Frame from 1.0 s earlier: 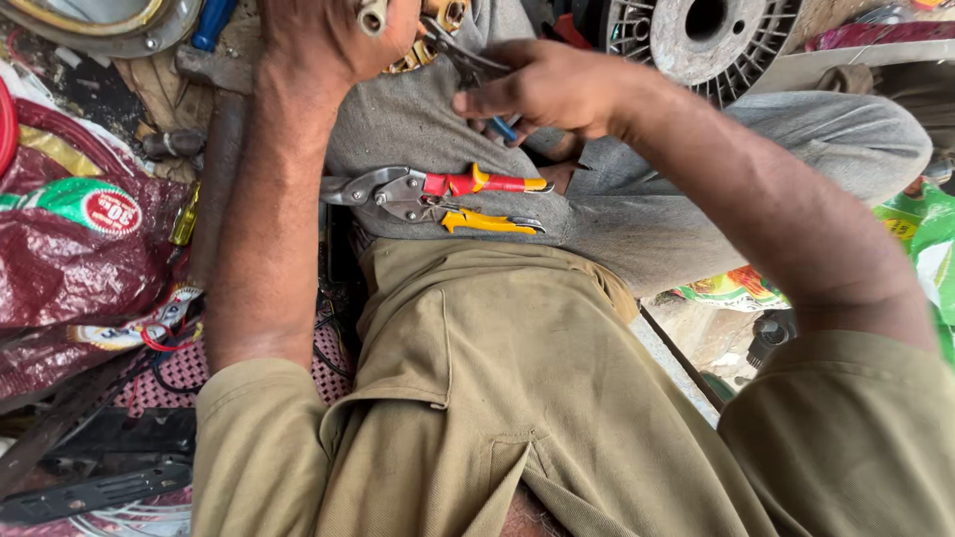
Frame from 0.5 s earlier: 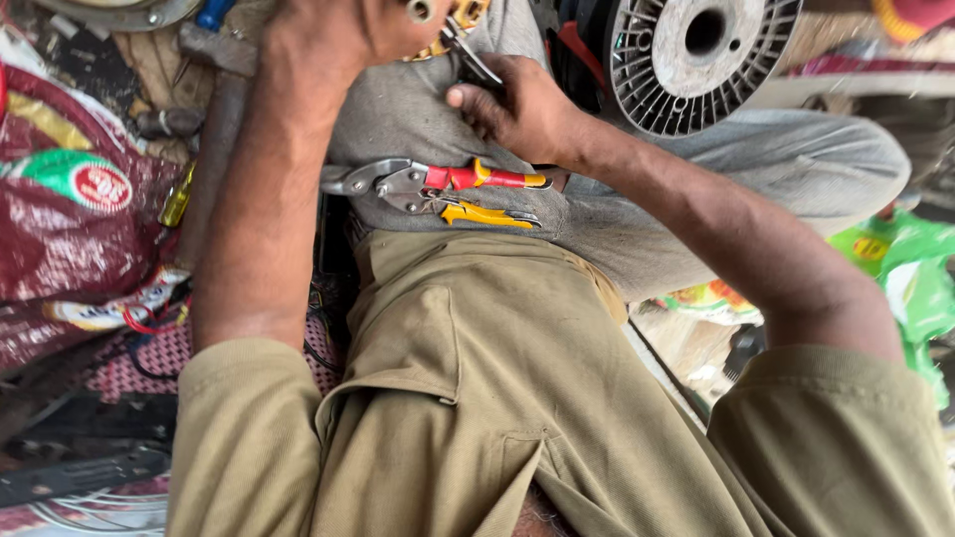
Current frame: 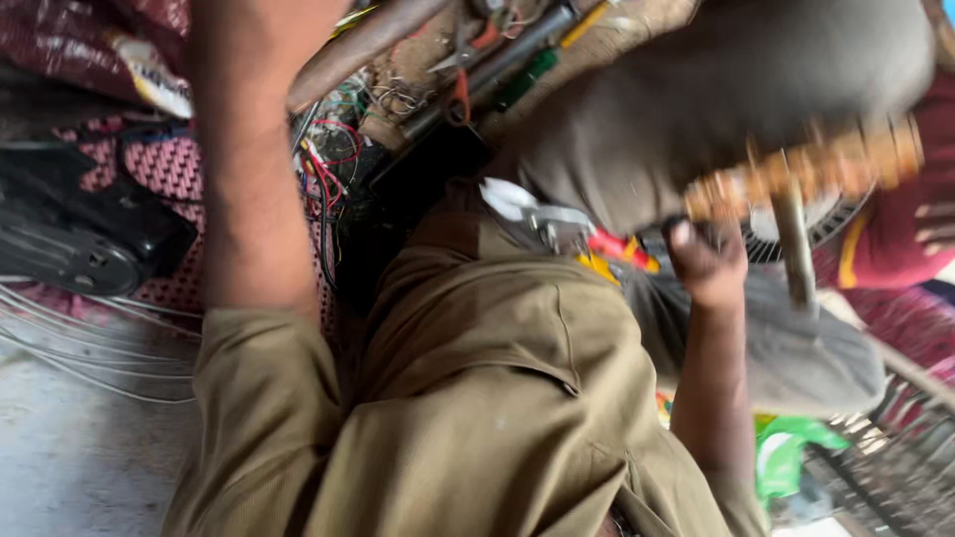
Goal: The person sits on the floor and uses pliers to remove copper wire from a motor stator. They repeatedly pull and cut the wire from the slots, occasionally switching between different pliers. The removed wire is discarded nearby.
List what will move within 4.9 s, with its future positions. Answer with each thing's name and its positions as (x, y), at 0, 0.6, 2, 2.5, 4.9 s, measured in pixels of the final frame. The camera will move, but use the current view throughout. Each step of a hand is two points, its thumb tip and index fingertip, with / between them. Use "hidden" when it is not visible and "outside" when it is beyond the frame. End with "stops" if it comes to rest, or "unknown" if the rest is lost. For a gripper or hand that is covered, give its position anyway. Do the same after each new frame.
motor stator with copper windings: (803, 176) (803, 176) (803, 176) (741, 35) hidden
left hand: (315, 15)/(311, 26) outside (946, 188)/outside (695, 67)/outside unknown
right hand: (685, 229)/(688, 215) (650, 229)/(654, 224) (541, 124)/(540, 96) (598, 137)/(593, 105) (666, 93)/(645, 111)

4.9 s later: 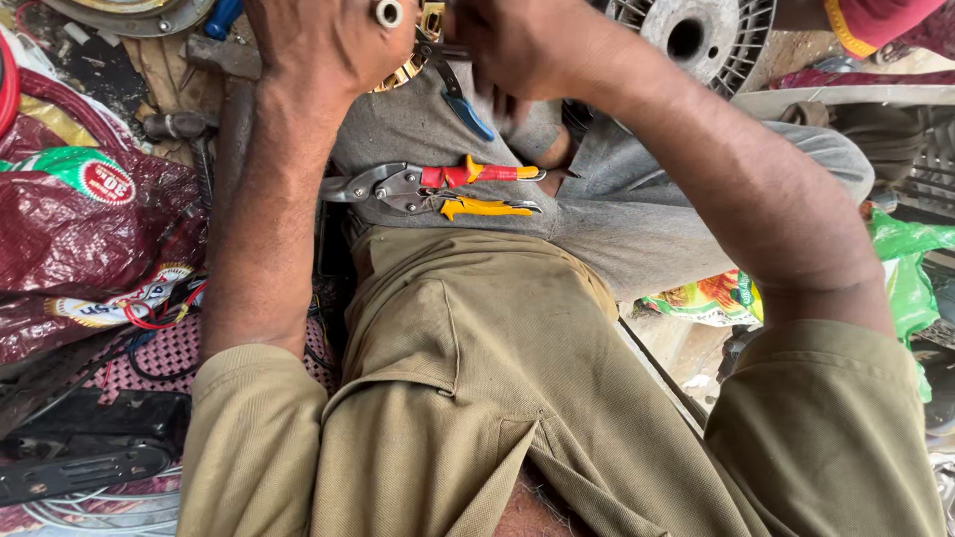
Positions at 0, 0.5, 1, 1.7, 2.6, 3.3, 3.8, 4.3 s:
motor stator with copper windings: hidden hidden (389, 14) outside outside (413, 5) (413, 10) (413, 15)
blue-handled pliers: (457, 90) (468, 82) (445, 99) (451, 96) (534, 122) (642, 24) (500, 93) (493, 93)
right hand: (468, 29)/(468, 56) (452, 125)/(472, 125) (439, 126)/(452, 119) (430, 111)/(431, 75) (525, 143)/(509, 135) (677, 145)/(624, 169) (515, 114)/(488, 128) (500, 47)/(483, 98)

